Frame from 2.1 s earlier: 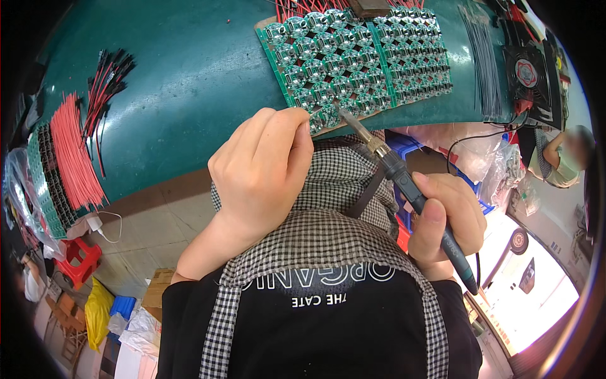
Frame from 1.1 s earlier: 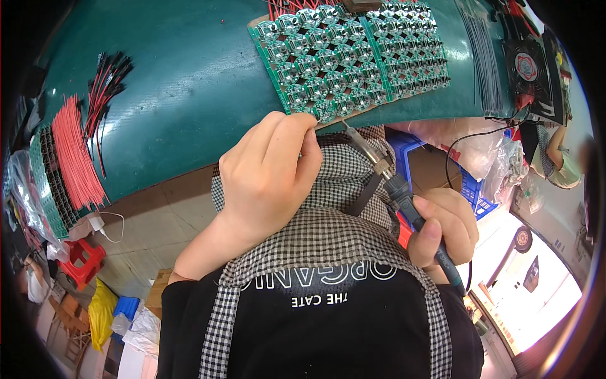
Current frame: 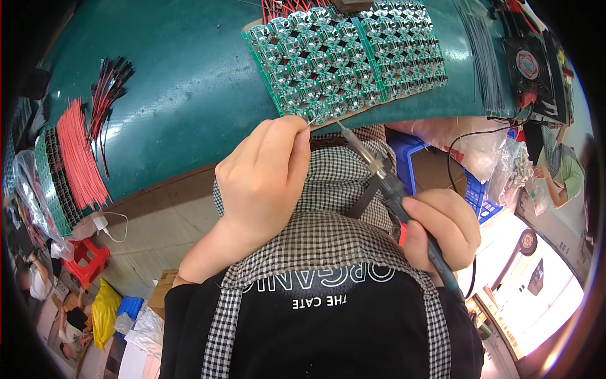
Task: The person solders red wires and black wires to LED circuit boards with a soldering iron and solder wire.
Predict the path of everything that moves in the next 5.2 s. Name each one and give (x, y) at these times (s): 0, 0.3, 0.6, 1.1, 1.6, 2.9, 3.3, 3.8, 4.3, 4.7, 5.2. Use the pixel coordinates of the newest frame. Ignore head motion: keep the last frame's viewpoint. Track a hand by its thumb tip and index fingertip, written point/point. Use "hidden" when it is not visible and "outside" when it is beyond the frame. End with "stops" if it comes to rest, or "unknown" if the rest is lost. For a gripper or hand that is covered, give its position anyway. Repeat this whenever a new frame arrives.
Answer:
soldering iron: (399, 203) (409, 200) (413, 194) (417, 168) (441, 161) (405, 181) (412, 196) (406, 189) (408, 184) (406, 186) (416, 182)
thin silver solder wire: (312, 120) (310, 118) (313, 120) (307, 115) (316, 122) (333, 113) (327, 123) (332, 119) (331, 115) (331, 116) (320, 115)
left hand: (302, 131)/(296, 130) (294, 130)/(293, 128) (296, 133)/(298, 128) (290, 130)/(291, 125) (300, 135)/(302, 127) (318, 131)/(320, 123) (313, 135)/(314, 127) (319, 133)/(318, 125) (318, 129)/(317, 124) (318, 131)/(317, 126) (311, 125)/(310, 119)
right hand: (397, 216)/(405, 199) (421, 218)/(425, 196) (426, 210)/(428, 187) (425, 176)/(429, 153) (479, 155)/(451, 152) (405, 197)/(413, 180) (419, 206)/(424, 190) (414, 197)/(424, 181) (411, 191)/(418, 185) (410, 196)/(420, 186) (426, 194)/(428, 176)

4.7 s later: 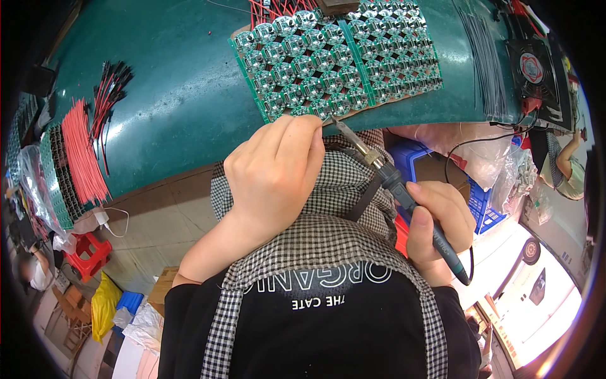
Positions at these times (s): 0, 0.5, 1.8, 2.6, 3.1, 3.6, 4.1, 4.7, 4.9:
soldering iron: (401, 192) (411, 189) (418, 177) (415, 177) (416, 173) (429, 170) (413, 152) (406, 153) (414, 153)
thin silver solder wire: (326, 119) (314, 118) (317, 101) (320, 102) (315, 103) (310, 87) (318, 81) stops
left hand: (313, 134)/(311, 129) (305, 129)/(302, 123) (303, 115)/(303, 108) (306, 116)/(306, 110) (304, 115)/(301, 111) (297, 95)/(295, 88) (304, 95)/(304, 84) (299, 94)/(295, 88) (299, 97)/(299, 89)
right hand: (404, 203)/(414, 193) (421, 201)/(424, 183) (423, 185)/(430, 168) (421, 174)/(425, 165) (428, 169)/(430, 160) (440, 177)/(443, 157) (420, 157)/(425, 139) (411, 166)/(415, 146) (423, 161)/(430, 144)

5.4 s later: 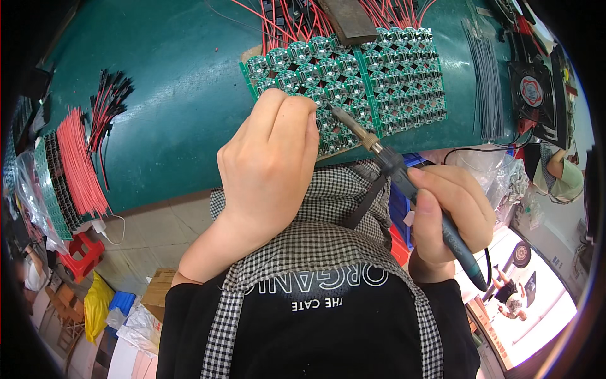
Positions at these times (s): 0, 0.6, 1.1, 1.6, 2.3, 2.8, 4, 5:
soldering iron: (407, 185) (415, 188) (410, 184) (413, 168) (421, 159) (413, 161) (426, 150) (404, 138)
thin silver solder wire: (321, 107) (316, 110) (322, 107) (319, 86) (315, 85) (311, 88) (303, 74) (303, 71)
left hand: (307, 118)/(308, 114) (302, 118)/(301, 114) (305, 118)/(308, 114) (303, 102)/(304, 94) (298, 104)/(298, 96) (295, 104)/(295, 96) (288, 88)/(287, 78) (288, 89)/(287, 76)
right hand: (411, 187)/(417, 171) (418, 192)/(427, 177) (415, 185)/(418, 168) (423, 170)/(429, 154) (422, 160)/(428, 141) (418, 163)/(422, 146) (439, 157)/(440, 137) (404, 158)/(412, 125)

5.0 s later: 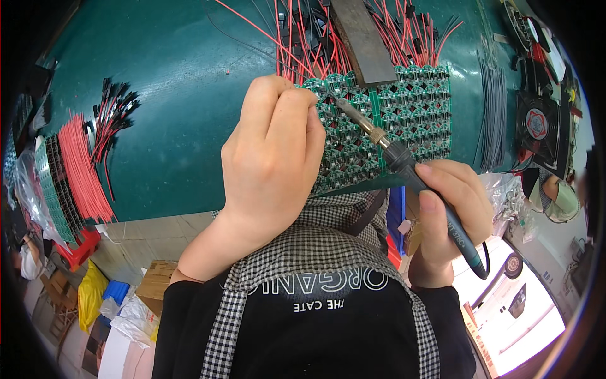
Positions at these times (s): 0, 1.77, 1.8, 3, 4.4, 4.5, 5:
soldering iron: (413, 176) (414, 188) (415, 187) (398, 190) (436, 177) (434, 175) (416, 175)
thin silver solder wire: (323, 98) (317, 98) (318, 98) (320, 92) (337, 95) (337, 94) (333, 91)
left hand: (306, 113)/(308, 104) (301, 112)/(301, 104) (303, 111)/(304, 104) (304, 103)/(304, 98) (317, 111)/(320, 101) (317, 111)/(320, 101) (315, 106)/(317, 107)
right hand: (411, 193)/(423, 166) (425, 192)/(429, 179) (424, 191)/(429, 178) (392, 194)/(405, 173) (443, 175)/(449, 166) (440, 176)/(445, 164) (405, 192)/(419, 170)

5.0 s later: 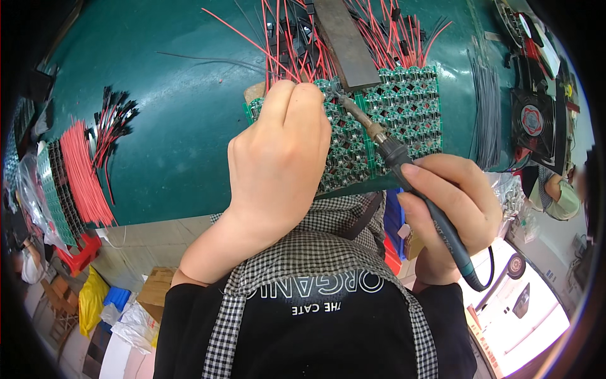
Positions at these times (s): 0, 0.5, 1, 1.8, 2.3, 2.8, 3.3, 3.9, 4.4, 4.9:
soldering iron: (409, 174) (417, 182) (394, 185) (437, 178) (431, 177) (411, 181) (448, 186) (429, 193) (408, 194) (436, 197)
thin silver solder wire: (328, 95) (327, 98) (333, 98) (346, 96) (348, 93) (352, 93) (348, 116) (353, 112) (353, 111) (338, 119)
left hand: (310, 110)/(312, 110) (306, 112)/(309, 107) (314, 112)/(317, 105) (327, 114)/(331, 102) (330, 110)/(333, 100) (332, 109)/(333, 106) (328, 130)/(331, 124) (333, 131)/(337, 121) (337, 123)/(341, 115) (321, 129)/(322, 125)
right hand: (400, 191)/(412, 169) (420, 182)/(427, 168) (391, 196)/(395, 185) (446, 178)/(450, 168) (434, 176)/(441, 163) (400, 201)/(410, 182) (454, 198)/(457, 179) (432, 196)/(440, 183) (399, 212)/(407, 202) (444, 210)/(447, 192)

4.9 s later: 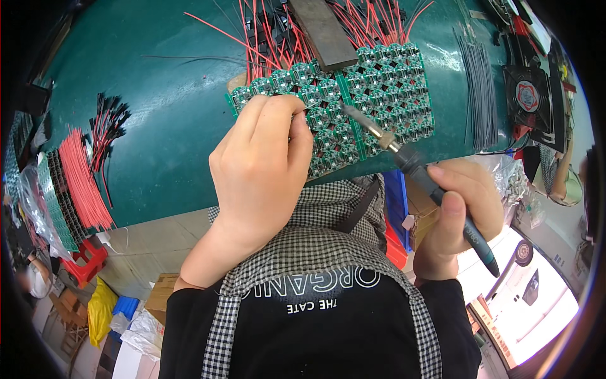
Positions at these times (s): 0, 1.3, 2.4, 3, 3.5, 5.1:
soldering iron: (422, 177) (407, 183) (420, 172) (393, 180) (408, 209) (412, 199)
thin silver solder wire: (312, 107) (315, 106) (294, 108) (298, 111) (298, 134) hidden
left hand: (297, 119)/(296, 114) (302, 120)/(296, 115) (280, 119)/(278, 115) (282, 125)/(282, 119) (284, 148)/(283, 141) (188, 122)/(182, 103)
right hand: (432, 191)/(434, 170) (409, 186)/(415, 172) (427, 177)/(428, 160) (397, 184)/(400, 168) (429, 222)/(424, 203) (436, 211)/(429, 194)

